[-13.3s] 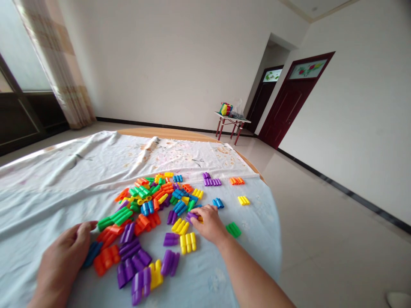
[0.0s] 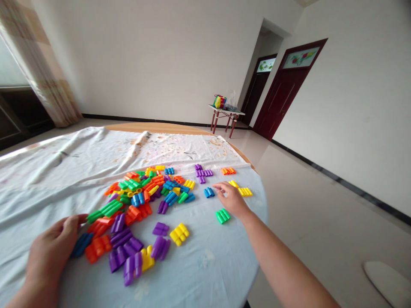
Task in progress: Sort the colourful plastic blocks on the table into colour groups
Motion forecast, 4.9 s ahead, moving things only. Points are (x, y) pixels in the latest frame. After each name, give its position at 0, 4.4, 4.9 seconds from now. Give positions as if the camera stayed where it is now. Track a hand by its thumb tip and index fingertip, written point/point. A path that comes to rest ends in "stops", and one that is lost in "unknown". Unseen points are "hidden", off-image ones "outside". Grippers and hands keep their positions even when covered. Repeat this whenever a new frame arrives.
right hand: (220, 191)/(213, 186) (212, 174)/(208, 172) (191, 209)/(185, 208)

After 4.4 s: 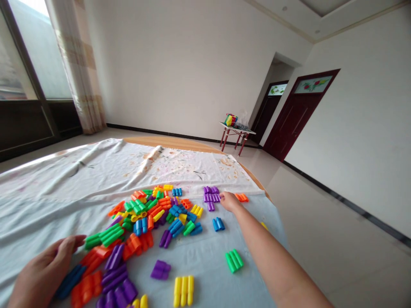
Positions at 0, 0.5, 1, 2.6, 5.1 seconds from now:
right hand: (223, 199)/(219, 196) (200, 247)/(193, 243) (199, 256)/(195, 251) (186, 236)/(184, 232) (208, 233)/(202, 226)

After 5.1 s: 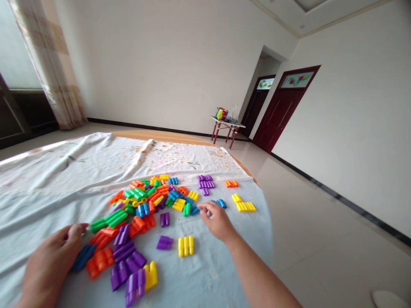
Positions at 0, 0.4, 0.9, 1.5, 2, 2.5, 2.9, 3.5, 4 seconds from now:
right hand: (204, 211)/(198, 207) (181, 237)/(178, 230) (180, 234)/(177, 233) (180, 231)/(179, 234) (180, 231)/(179, 233) (181, 231)/(179, 234) (180, 231)/(179, 234) (180, 231)/(179, 233) (186, 214)/(183, 211)

